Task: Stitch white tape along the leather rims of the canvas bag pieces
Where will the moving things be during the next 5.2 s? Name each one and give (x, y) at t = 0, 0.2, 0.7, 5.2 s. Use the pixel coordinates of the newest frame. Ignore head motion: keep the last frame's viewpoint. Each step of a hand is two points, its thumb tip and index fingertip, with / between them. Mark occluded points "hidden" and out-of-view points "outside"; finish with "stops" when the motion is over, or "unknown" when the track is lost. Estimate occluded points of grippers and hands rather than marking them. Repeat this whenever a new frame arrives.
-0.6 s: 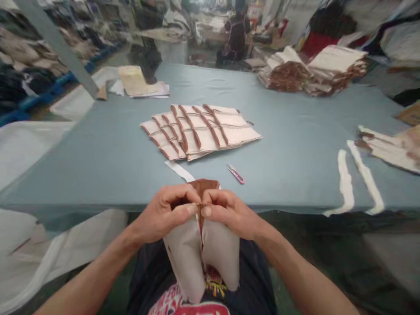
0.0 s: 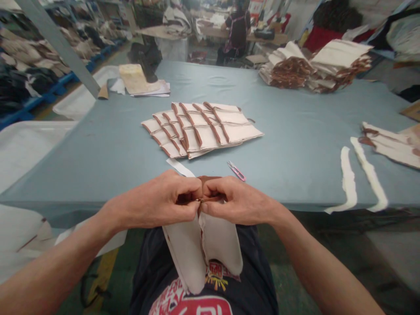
canvas bag piece with brown leather rim: (202, 238) (204, 232) (210, 233) hidden
left hand: (188, 205)/(187, 212) (191, 196)/(188, 205) (192, 212)/(196, 223) unknown
right hand: (204, 208)/(213, 209) (214, 191)/(218, 196) (227, 181)/(243, 203) (332, 168)/(332, 170)

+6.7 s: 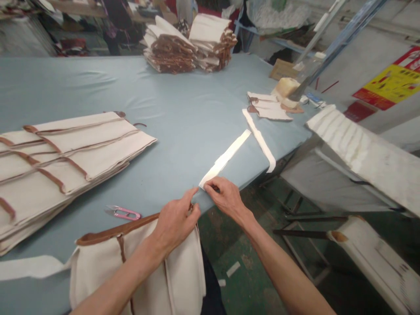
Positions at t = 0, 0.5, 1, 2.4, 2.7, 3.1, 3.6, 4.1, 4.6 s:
canvas bag piece with brown leather rim: (138, 267) (140, 261) (145, 253) (149, 240) (149, 240) (149, 240) (149, 240) (149, 240) (152, 278)
single white tape strip: (224, 159) (226, 159) (227, 157) hidden hidden hidden (242, 104) (122, 151) hidden
stack of white tape strips: (225, 158) (226, 159) (225, 159) (220, 159) (219, 161) (219, 160) (220, 158) (207, 174) (180, 194)
left hand: (194, 204)/(198, 191) (199, 203)/(200, 194) (201, 200)/(204, 186) (200, 199)/(203, 186) (199, 200)/(203, 186) (200, 201)/(204, 188) (203, 198)/(203, 185) (203, 198)/(201, 190) (142, 234)/(154, 211)
right hand: (207, 186)/(205, 190) (210, 179)/(208, 183) (212, 177)/(211, 180) unknown

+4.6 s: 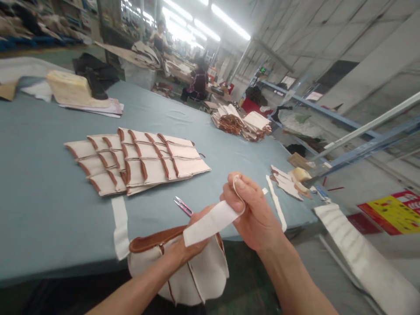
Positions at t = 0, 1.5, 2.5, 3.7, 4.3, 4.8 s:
canvas bag piece with brown leather rim: (178, 267) outside outside (124, 300) (128, 300) (129, 304)
single white tape strip: (213, 220) (174, 263) (190, 248) (153, 284) (141, 280) (141, 277)
left hand: (220, 218)/(223, 210) (182, 248)/(183, 265) (167, 295)/(176, 279) (137, 272)/(142, 291) (130, 270)/(131, 295) (128, 264)/(126, 292)
right hand: (234, 179)/(234, 193) (193, 262)/(183, 245) (195, 233)/(183, 247) (151, 284)/(151, 302) (141, 273)/(149, 287) (140, 270)/(148, 283)

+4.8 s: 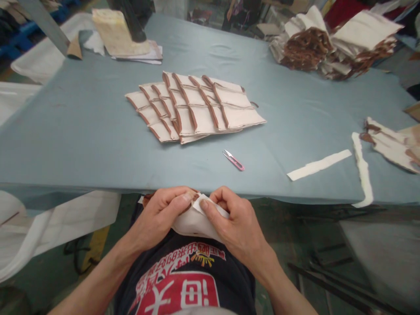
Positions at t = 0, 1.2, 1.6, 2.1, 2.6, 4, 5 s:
canvas bag piece with brown leather rim: (192, 220) (184, 212) (185, 223) (182, 241) (189, 255) (188, 249) (191, 251)
single white tape strip: (205, 207) (207, 215) (201, 220) (210, 245) (202, 244) (195, 240) (206, 255)
left hand: (193, 194)/(194, 214) (198, 208)/(205, 211) (193, 209)/(198, 218) (180, 208)/(188, 215) (177, 219)/(190, 233) unknown
right hand: (203, 201)/(211, 212) (205, 198)/(207, 213) (199, 191)/(202, 215) (218, 282)/(234, 290) (184, 221)/(176, 199) (188, 217)/(192, 219) (208, 219)/(199, 227)

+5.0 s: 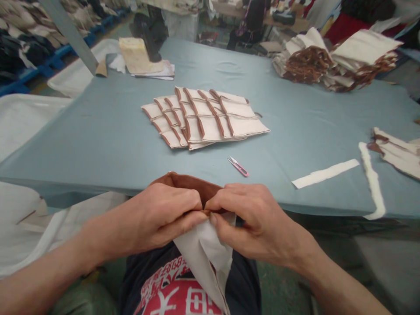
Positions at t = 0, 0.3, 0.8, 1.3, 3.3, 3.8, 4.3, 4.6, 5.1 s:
canvas bag piece with brown leather rim: (200, 241) (200, 234) (190, 233) (191, 239) hidden (102, 232) outside (15, 214) (15, 214)
left hand: (205, 215)/(188, 226) (204, 216)/(190, 223) (200, 260)/(191, 293) (210, 270)/(186, 296) unknown
right hand: (216, 214)/(207, 222) (209, 213)/(207, 223) (206, 274)/(217, 290) (214, 265)/(213, 281) unknown

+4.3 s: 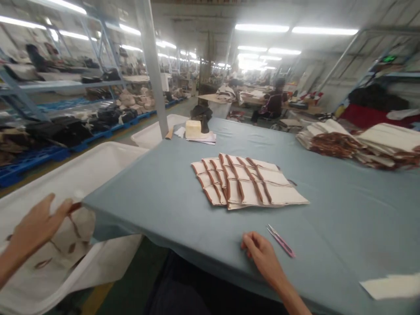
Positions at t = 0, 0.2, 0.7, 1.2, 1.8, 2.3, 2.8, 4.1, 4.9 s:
canvas bag piece with brown leather rim: (62, 238) (81, 234) stops
canvas bag piece with brown leather rim: hidden (207, 182) (210, 177) (180, 203) (233, 246) outside outside outside (276, 313)
left hand: (97, 190)/(85, 198) (170, 193)/(169, 196) (215, 179)/(212, 178) (180, 190)/(173, 206) (217, 235)/(221, 250) (291, 303)/outside outside (296, 308)/outside (269, 294)/outside
right hand: (243, 233)/(243, 247) (240, 233)/(242, 246) (246, 200)/(239, 207) (238, 198)/(236, 206) (267, 250)/(257, 257) outside outside (292, 303)/outside (268, 303)/outside

